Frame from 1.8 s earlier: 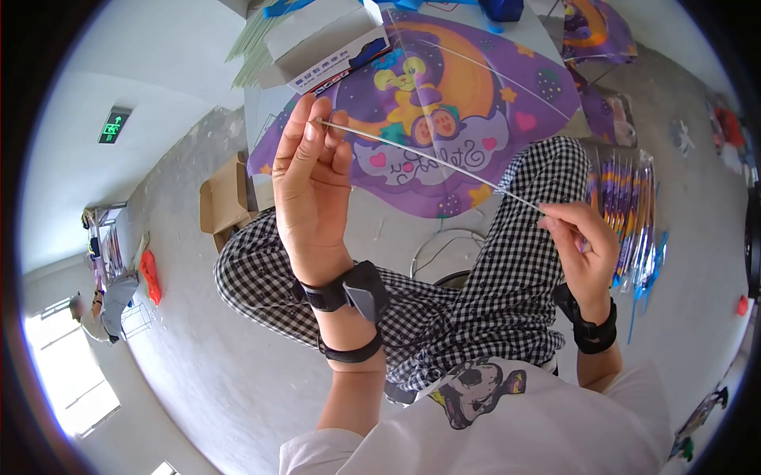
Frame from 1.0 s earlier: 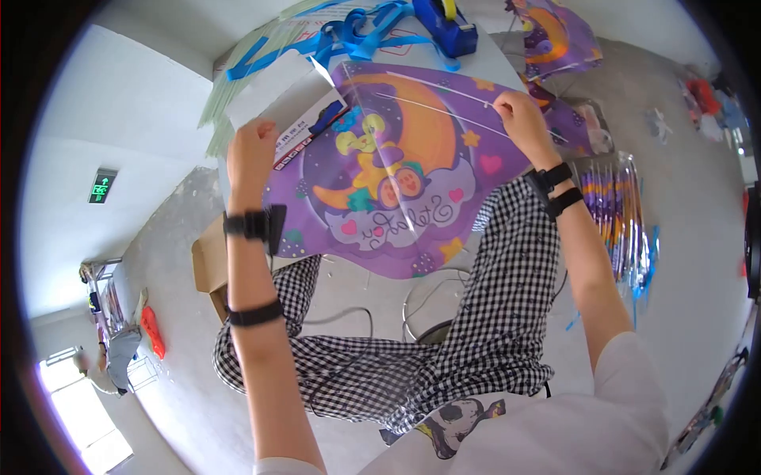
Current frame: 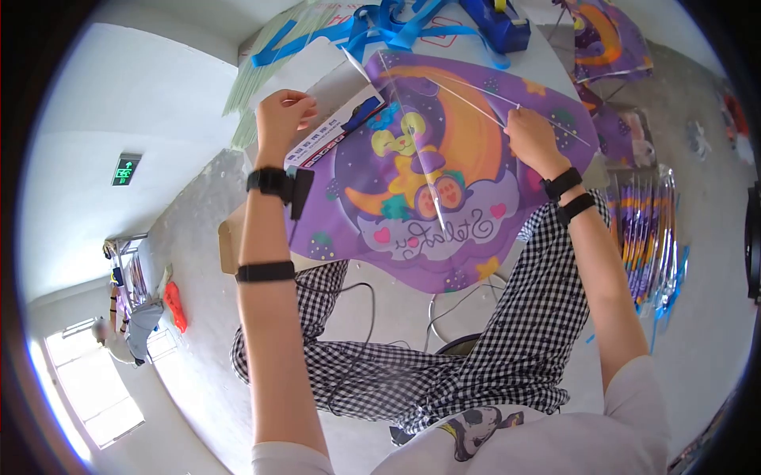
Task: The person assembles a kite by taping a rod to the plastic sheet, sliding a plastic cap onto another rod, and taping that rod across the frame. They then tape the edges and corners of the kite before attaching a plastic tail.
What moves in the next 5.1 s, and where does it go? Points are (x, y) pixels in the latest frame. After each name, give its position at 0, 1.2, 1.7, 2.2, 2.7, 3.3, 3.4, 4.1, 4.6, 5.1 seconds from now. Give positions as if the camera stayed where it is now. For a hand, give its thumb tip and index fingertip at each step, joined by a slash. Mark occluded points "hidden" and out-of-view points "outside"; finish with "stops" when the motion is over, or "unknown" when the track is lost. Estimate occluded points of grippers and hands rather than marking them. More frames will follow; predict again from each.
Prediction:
thin white kite rod: (505, 126) (506, 410) (511, 407) (516, 402) (544, 373) (538, 278) (538, 263) (546, 91) (533, 110) (546, 120)
small white plastic cap: hidden (346, 338) (350, 323) (365, 315) (364, 302) (507, 251) (528, 249) (542, 93) (528, 113) (538, 122)
left hand: (308, 101)/(310, 101) (334, 354)/(332, 326) (345, 341)/(342, 313) (361, 328)/(349, 307) (374, 316)/(377, 307) (501, 260)/(502, 253) (519, 252)/(520, 246) (487, 192)/(490, 148) (488, 118)/(479, 94) (497, 117)/(486, 90)
right hand: (509, 127)/(514, 123) (550, 338)/(549, 338) (559, 341)/(556, 343) (560, 340)/(558, 340) (556, 332)/(561, 329) (549, 271)/(553, 269) (548, 257)/(551, 254) (554, 94)/(554, 94) (538, 123)/(536, 116) (550, 126)/(547, 117)

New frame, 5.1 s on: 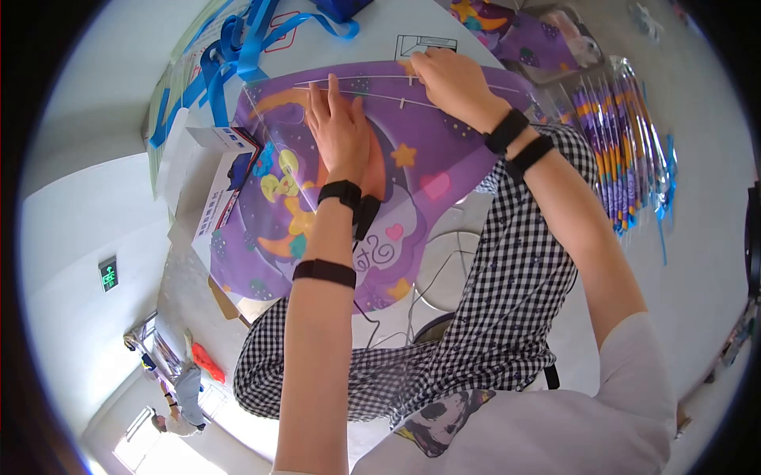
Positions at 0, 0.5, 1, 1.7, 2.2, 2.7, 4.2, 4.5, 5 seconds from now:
left hand: (357, 100)/(332, 77) (368, 97)/(345, 74) (369, 98)/(340, 77) (360, 104)/(333, 81) (337, 111)/(329, 82) (338, 110)/(332, 80) (339, 109)/(333, 81) (340, 108)/(337, 82) (338, 116)/(333, 86)
right hand: (426, 76)/(418, 69) (431, 76)/(420, 71) (431, 77)/(422, 73) (421, 81)/(416, 75) (429, 80)/(427, 73) (438, 83)/(435, 76) (428, 113)/(427, 91) (457, 129)/(460, 96) (458, 131)/(461, 100)

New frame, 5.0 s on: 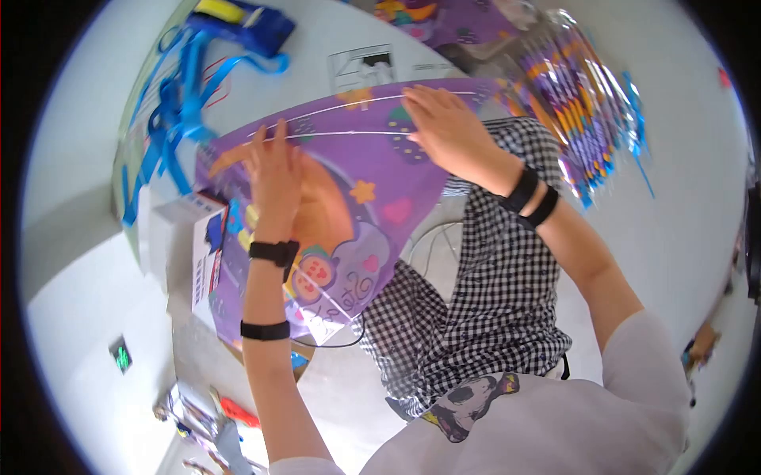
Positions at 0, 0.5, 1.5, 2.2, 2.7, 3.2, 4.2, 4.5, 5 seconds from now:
thin white kite rod: (363, 101) (360, 115) (372, 107) (378, 103) (381, 103) (379, 103) (365, 108) stops
small white plastic cap: (364, 104) (363, 118) (379, 109) (381, 108) (383, 107) (380, 107) (365, 110) (364, 109) (357, 108)
right hand: (415, 132)/(410, 101) (422, 109)/(415, 102) (441, 98)/(426, 91) (439, 98)/(428, 88) (419, 106)/(415, 95) (388, 108)/(386, 101) (371, 113)/(375, 108) (368, 110)/(371, 103) (373, 110)/(373, 99)

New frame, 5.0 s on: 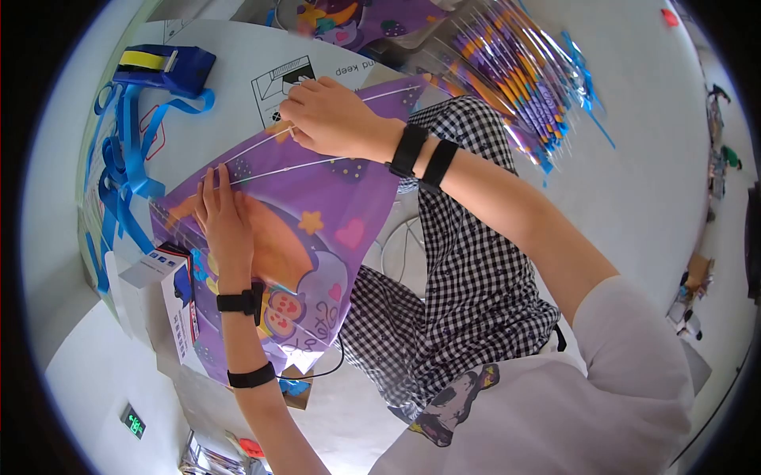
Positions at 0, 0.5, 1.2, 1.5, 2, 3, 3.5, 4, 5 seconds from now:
thin white kite rod: (291, 169) (279, 170) stops
thin white kite rod: (287, 129) (280, 126) (278, 127) stops
small white plastic cap: (291, 169) (278, 172) stops
left hand: (236, 193)/(223, 165) (231, 195)/(217, 170) (229, 196)/(216, 171) (229, 196)/(213, 172) stops
right hand: (298, 131)/(295, 120) (351, 161)/(353, 133) (351, 145)/(352, 113) (351, 146)/(350, 114) (350, 145)/(345, 112) (352, 146)/(347, 114) (342, 119)/(333, 101) (334, 103)/(340, 100) (333, 102)/(339, 96)

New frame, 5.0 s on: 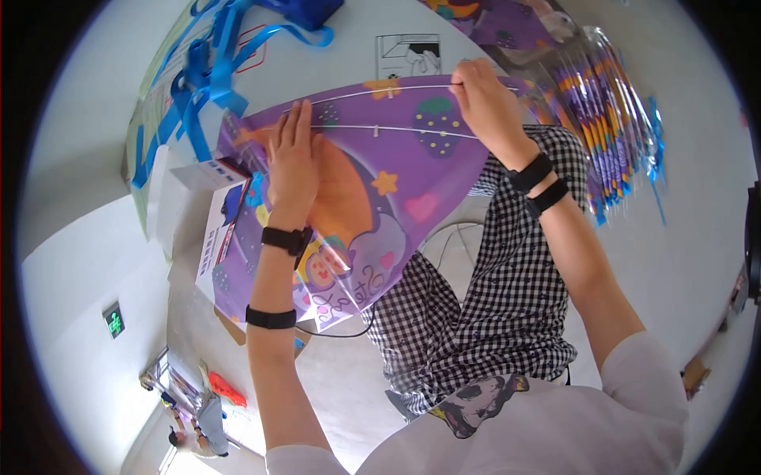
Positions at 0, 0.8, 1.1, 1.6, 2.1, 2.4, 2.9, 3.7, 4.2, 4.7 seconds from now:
purple printed kite sheet: (314, 204) (314, 204) (314, 204) (314, 204) (314, 204) (314, 204) (314, 204) (314, 204) (313, 199) (300, 197)
thin white kite rod: (376, 128) (376, 128) (376, 128) (376, 128) (376, 128) (376, 128) (376, 128) (397, 118) (400, 105) (379, 97)
small white plastic cap: (376, 131) (376, 131) (376, 131) (376, 131) (376, 131) (376, 131) (376, 131) (396, 121) (400, 108) (379, 100)
left hand: (317, 135)/(308, 103) (320, 135)/(312, 102) (320, 135)/(311, 103) (320, 135)/(310, 102) (317, 136)/(305, 101) (319, 137)/(308, 98) (297, 193)/(288, 158) (458, 334)/(446, 305) (274, 195)/(256, 168) (273, 144)/(238, 135)
right hand: (454, 86)/(462, 83) (466, 88)/(468, 80) (468, 87)/(467, 79) (468, 87)/(467, 80) (458, 85)/(466, 77) (468, 93)/(476, 77) (560, 98)/(550, 72) (433, 152)/(421, 125) (437, 119)/(428, 111) (425, 119)/(411, 100)

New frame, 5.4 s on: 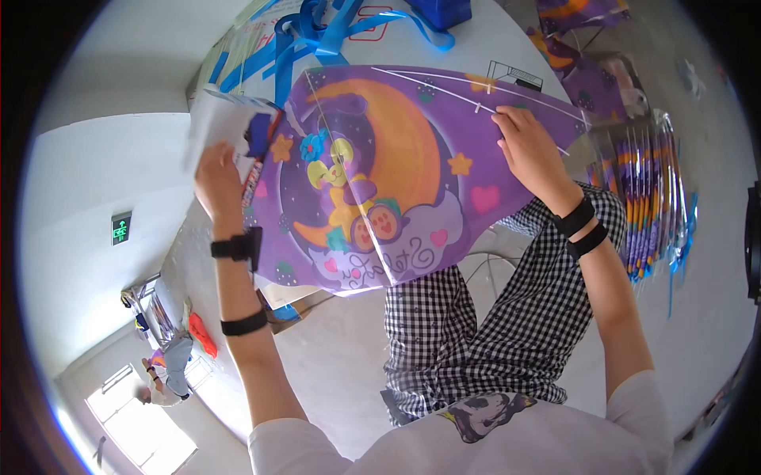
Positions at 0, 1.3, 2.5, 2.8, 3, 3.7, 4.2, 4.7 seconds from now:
thin white kite rod: (478, 106) (432, 169) stops
thin white kite rod: (489, 85) (489, 85) (464, 96) stops
small white plastic cap: (478, 108) (431, 171) stops
small white plastic cap: (489, 89) (489, 89) (464, 99) stops
open white cardboard box: (234, 142) (229, 109) stops
left hand: (229, 148)/(226, 142) (436, 115)/(441, 80) (429, 136)/(424, 93) (431, 136)/(424, 93) (430, 136)/(419, 92) (353, 116)/(335, 91) (380, 115)/(378, 89) (383, 116)/(381, 90)
right hand: (504, 140)/(499, 119) (499, 155)/(502, 140) (505, 138)/(513, 110) (508, 135)/(518, 107) (507, 134)/(513, 104) (504, 130)/(509, 99) (505, 130)/(510, 100) (509, 133)/(516, 103)

